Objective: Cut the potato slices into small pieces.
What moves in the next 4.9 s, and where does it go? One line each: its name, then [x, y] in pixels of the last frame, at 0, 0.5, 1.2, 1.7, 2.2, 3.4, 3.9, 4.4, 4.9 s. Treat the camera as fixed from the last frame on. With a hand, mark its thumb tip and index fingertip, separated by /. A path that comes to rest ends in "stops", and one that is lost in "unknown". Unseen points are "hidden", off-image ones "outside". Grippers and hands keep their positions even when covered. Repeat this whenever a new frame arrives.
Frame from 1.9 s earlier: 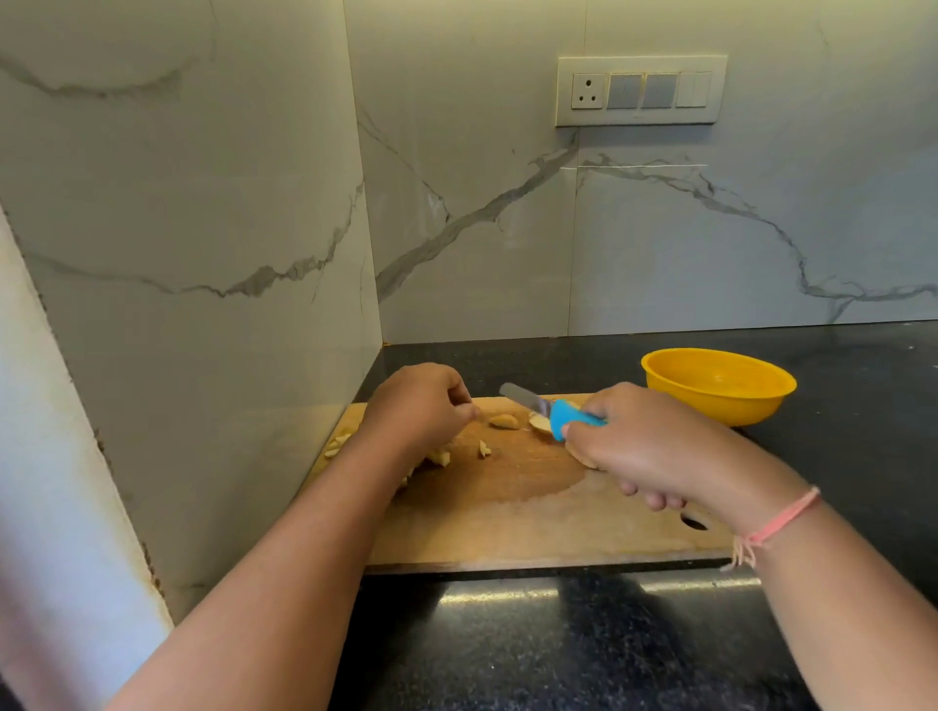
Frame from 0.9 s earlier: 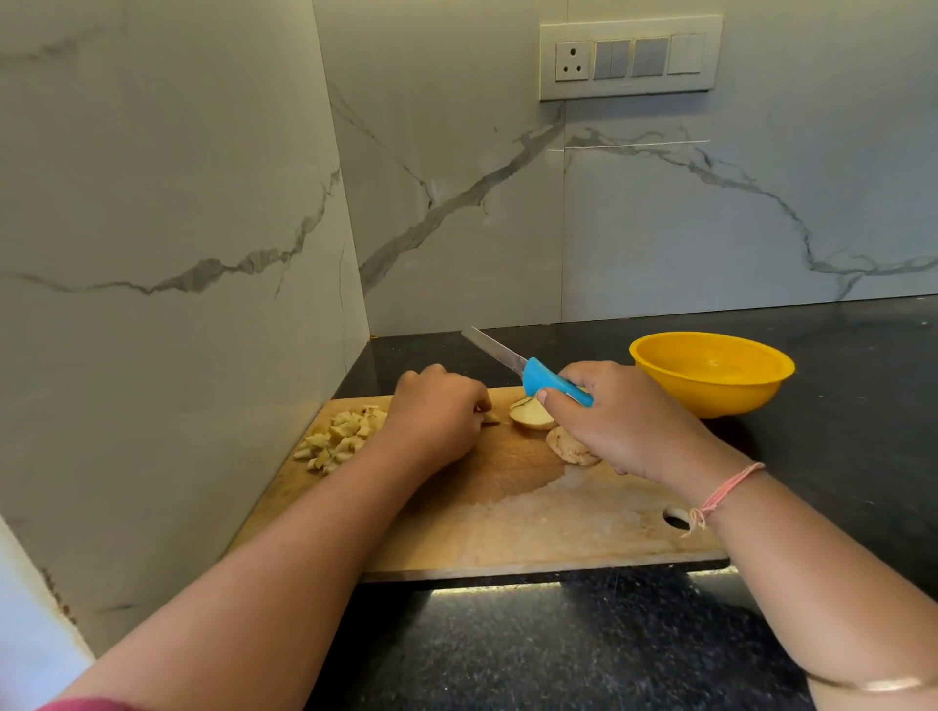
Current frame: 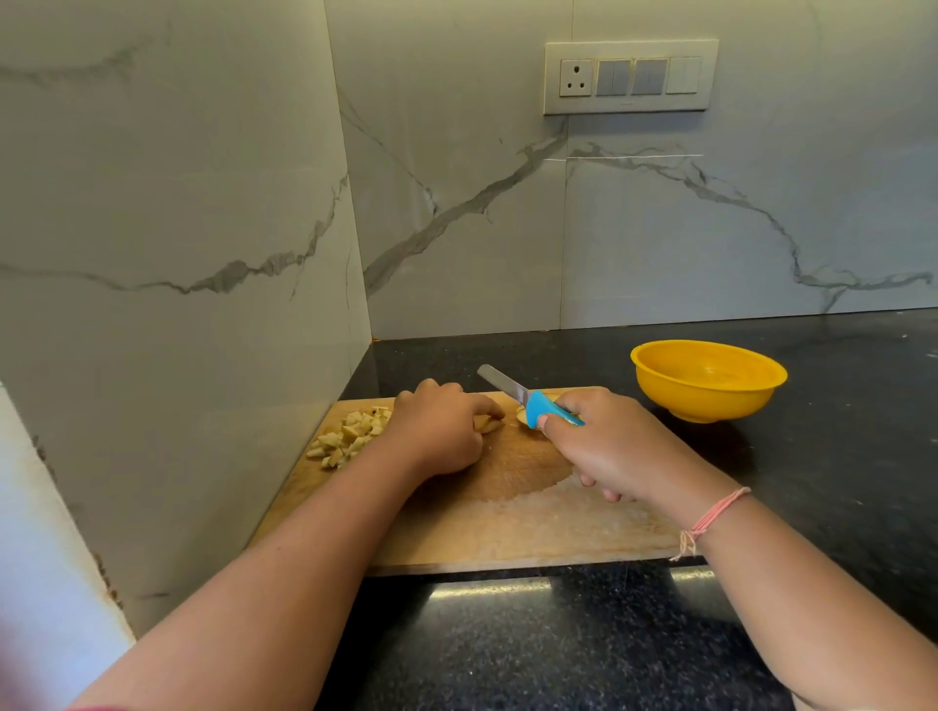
knife with blue handle: [541, 408] [552, 416] [538, 434] [522, 444] [491, 445] [548, 439] [533, 442] [560, 474] [528, 449]
small potato end piece: [490, 425] [479, 427] [464, 430] [472, 429] [469, 433] [488, 426] stops
left hand: [481, 421]/[502, 397] [500, 426]/[485, 410] [466, 401]/[454, 396] [472, 428]/[464, 417] [471, 431]/[467, 422] [484, 422]/[484, 394] [482, 417]/[484, 383] [481, 421]/[477, 395] [479, 420]/[469, 390]
right hand: [542, 408]/[540, 384] [553, 415]/[549, 393] [543, 426]/[542, 420] [524, 436]/[520, 445] [481, 452]/[486, 453] [549, 429]/[544, 414] [529, 441]/[531, 424] [546, 470]/[545, 432] [518, 442]/[522, 421]

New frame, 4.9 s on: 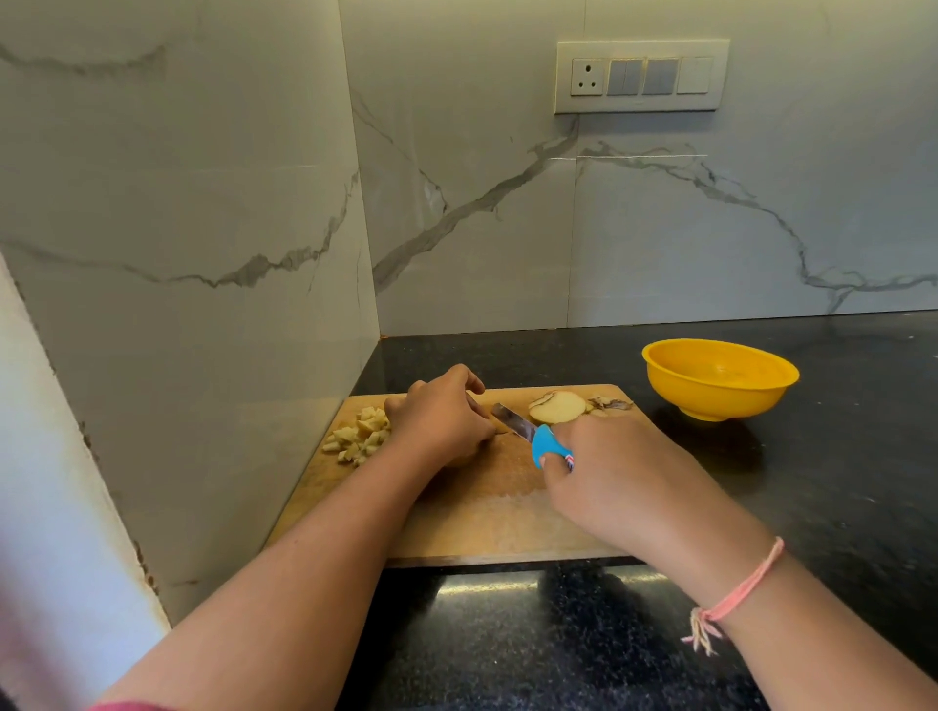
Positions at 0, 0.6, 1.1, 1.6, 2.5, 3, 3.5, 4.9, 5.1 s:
knife with blue handle: [545, 444] [527, 437] [559, 477] [565, 460] [595, 374] [597, 370] [595, 374] [574, 459] [568, 449]
thick potato slice: [557, 408] [557, 408] [557, 408] [557, 408] [557, 408] [573, 404] [529, 432] [513, 438] [516, 438]
left hand: [492, 417]/[482, 387] [494, 418]/[480, 390] [491, 412]/[485, 386] [474, 412]/[473, 407] [489, 379]/[491, 373] [568, 423]/[572, 370] [527, 447]/[529, 406] [527, 443]/[504, 400] [524, 443]/[505, 400]
right hand: [536, 437]/[538, 417] [520, 445]/[529, 447] [545, 490]/[545, 456] [555, 464]/[560, 449] [593, 376]/[595, 372] [600, 372]/[604, 378] [596, 379]/[602, 389] [565, 450]/[566, 426] [564, 451]/[566, 433]

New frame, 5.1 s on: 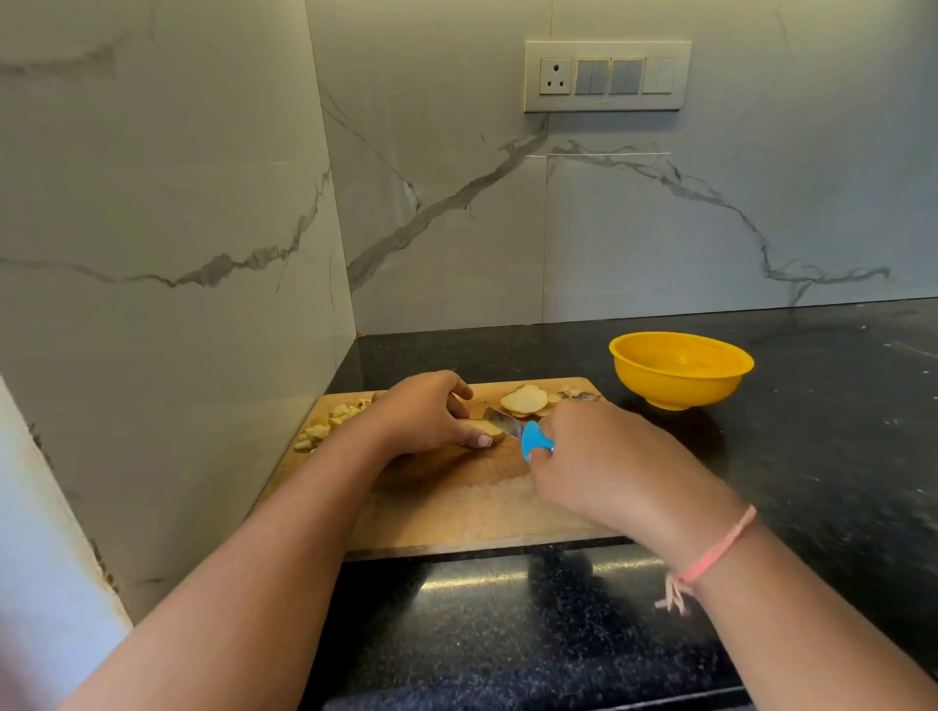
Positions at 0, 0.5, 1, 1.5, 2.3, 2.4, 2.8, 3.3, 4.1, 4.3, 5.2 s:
knife with blue handle: [533, 440] [543, 456] [562, 444] [520, 446] [564, 490] [564, 473] [513, 450] [487, 446] [519, 475] [533, 486] [492, 380]
left hand: [494, 436]/[477, 395] [496, 435]/[471, 395] [496, 436]/[468, 401] [487, 434]/[466, 399] [488, 435]/[462, 406] [487, 435]/[461, 405] [473, 430]/[452, 391] [474, 424]/[455, 391] [472, 420]/[457, 385] [471, 421]/[458, 386] [475, 429]/[475, 400]
right hand: [529, 442]/[532, 425] [538, 458]/[535, 450] [549, 440]/[547, 411] [510, 451]/[515, 436] [547, 500]/[546, 473] [547, 469]/[544, 441] [502, 452]/[515, 442] [485, 460]/[485, 440] [515, 502]/[515, 479] [533, 516]/[527, 481] [489, 397]/[499, 403]

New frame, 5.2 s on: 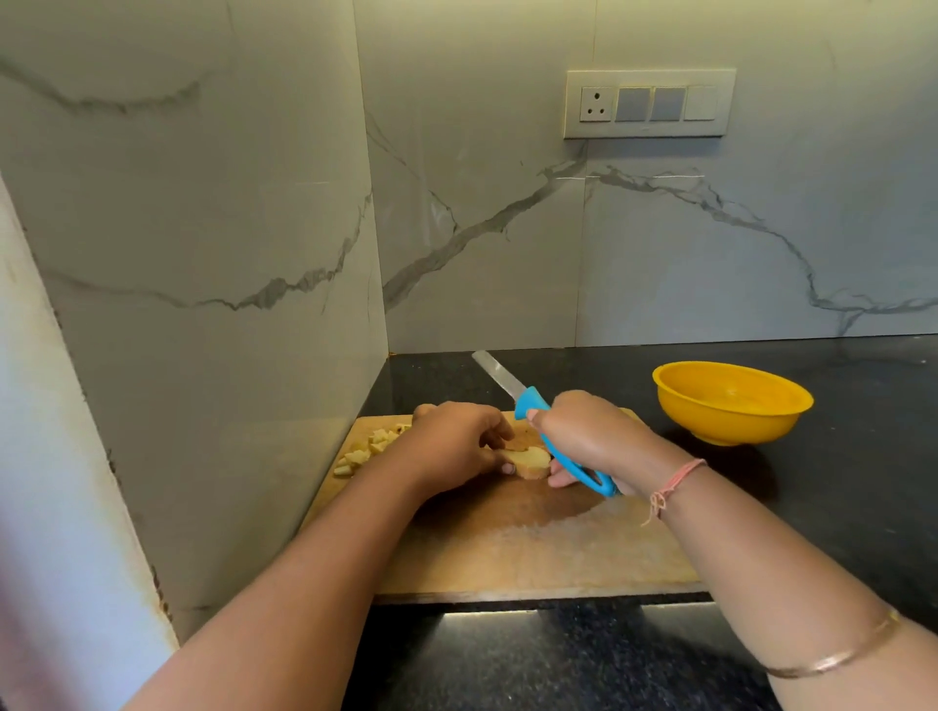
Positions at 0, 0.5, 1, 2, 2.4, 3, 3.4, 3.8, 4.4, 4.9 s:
knife with blue handle: [533, 408] [509, 389] [523, 394] [517, 399] [533, 394] [568, 461] [553, 463] [547, 463] [602, 522] [562, 483]
thick potato slice: [525, 460] [507, 448] stops
left hand: [515, 457]/[514, 427] [530, 456]/[493, 424] [520, 455]/[493, 442] [490, 452]/[488, 427] [492, 455]/[498, 421] [519, 453]/[499, 424] [518, 454]/[497, 423] [518, 451]/[497, 426] [514, 454]/[496, 427] [515, 457]/[488, 419]
right hand: [531, 424]/[541, 431] [503, 391]/[511, 410] [517, 401]/[524, 408] [515, 399]/[518, 411] [527, 399]/[531, 404] [562, 460]/[552, 429] [549, 474]/[542, 450] [546, 480]/[541, 462] [594, 543]/[574, 471] [553, 485]/[548, 438]

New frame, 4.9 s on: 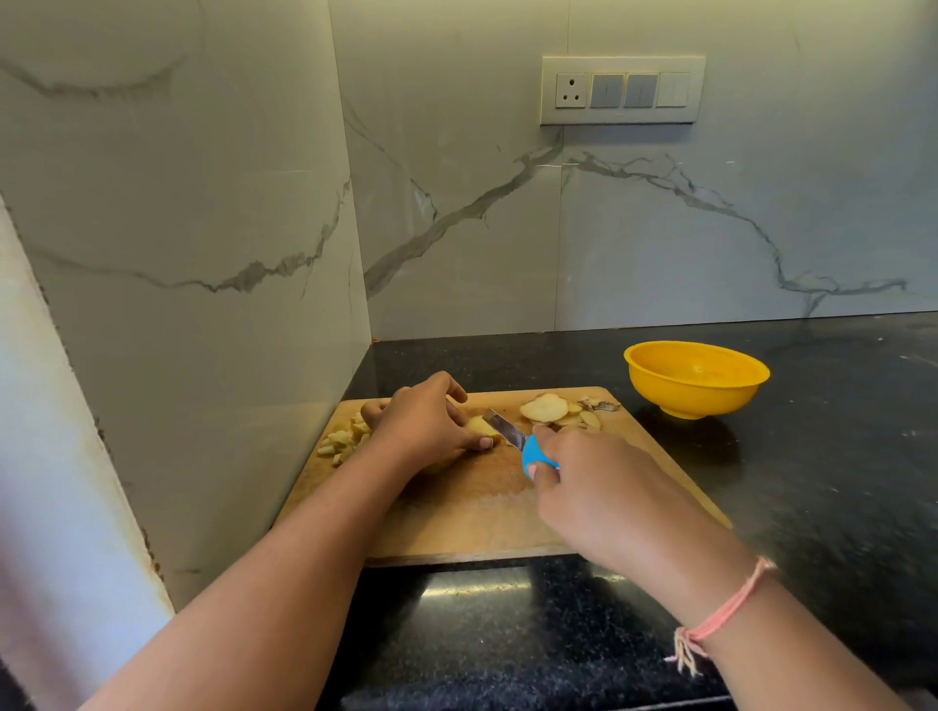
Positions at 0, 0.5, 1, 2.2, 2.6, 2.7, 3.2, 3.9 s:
knife with blue handle: [533, 453] [498, 432] [519, 466] [498, 449] [505, 453] [512, 461] [544, 477] [532, 431]
left hand: [493, 434]/[466, 398] [485, 429]/[463, 401] [491, 433]/[464, 404] [482, 437]/[457, 404] [484, 435]/[457, 405] [483, 435]/[458, 404] [472, 435]/[458, 404] [459, 424]/[475, 403]
right hand: [524, 454]/[521, 413] [499, 459]/[496, 446] [513, 492]/[511, 459] [488, 464]/[494, 435] [498, 470]/[500, 454] [506, 479]/[505, 463] [539, 482]/[531, 441] [530, 427]/[524, 405]

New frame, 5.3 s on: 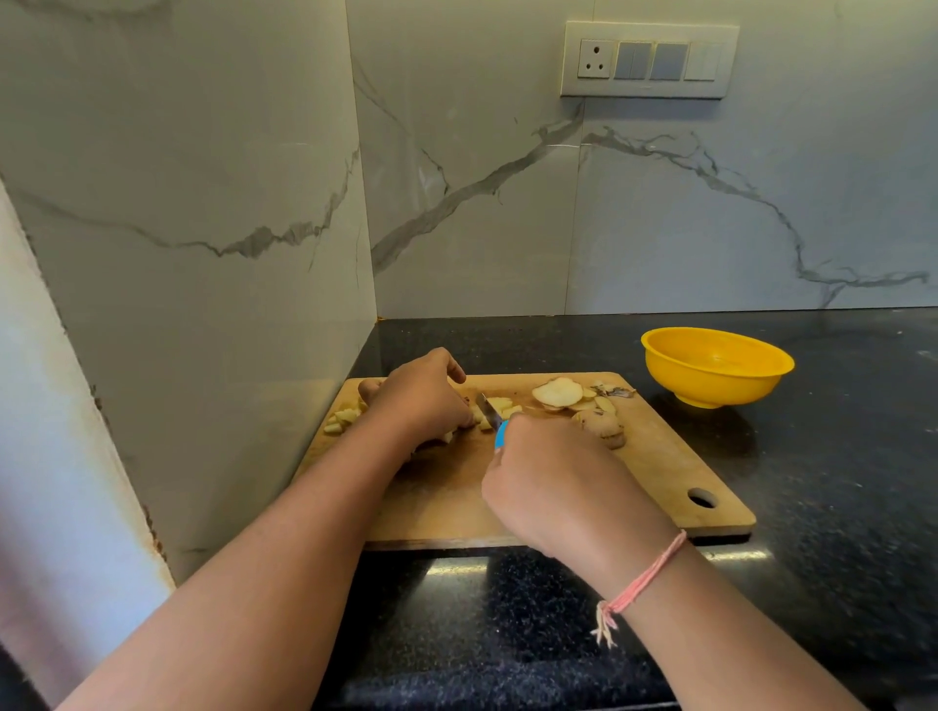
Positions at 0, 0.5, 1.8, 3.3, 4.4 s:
knife with blue handle: [503, 434] [507, 441] [544, 354] [578, 344] [625, 313]
thin potato slice: [557, 391] [557, 391] [557, 391] [557, 391] [525, 385]
left hand: [468, 409]/[461, 374] [470, 403]/[461, 371] [523, 406]/[519, 401] [492, 379]/[480, 371] [528, 370]/[526, 351]
right hand: [495, 442]/[498, 434] [500, 457]/[498, 444] [544, 353]/[539, 345] [577, 347]/[574, 345] [628, 309]/[611, 327]

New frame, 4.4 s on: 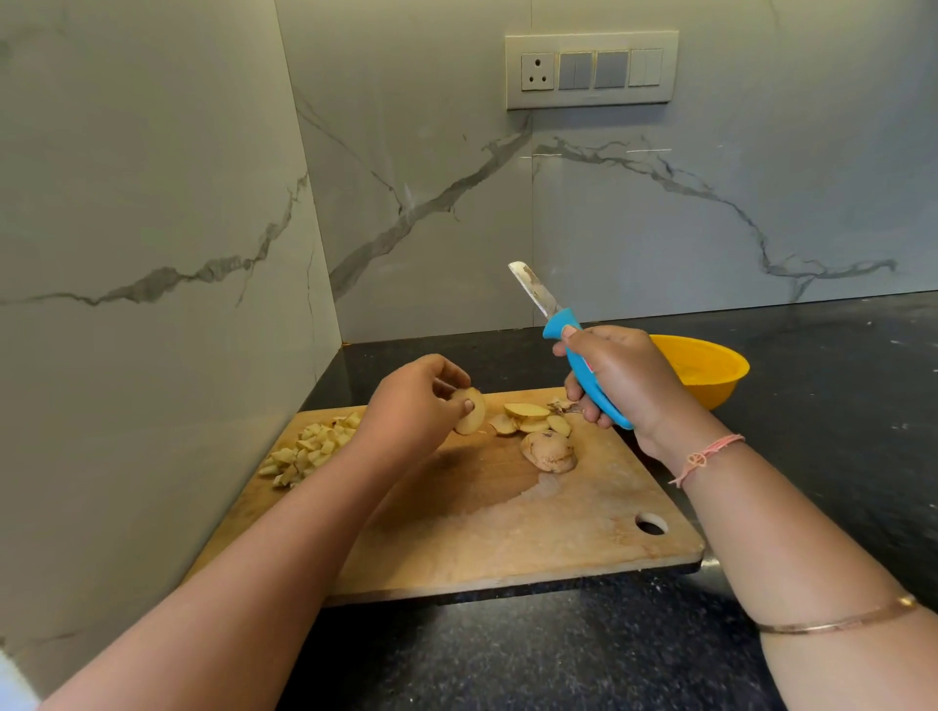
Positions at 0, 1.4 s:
knife with blue handle: [564, 328] [518, 432]
thin potato slice: [467, 410] [460, 444]
left hand: [472, 394]/[471, 374] [459, 446]/[450, 396]
right hand: [565, 325]/[553, 344] [512, 430]/[508, 403]

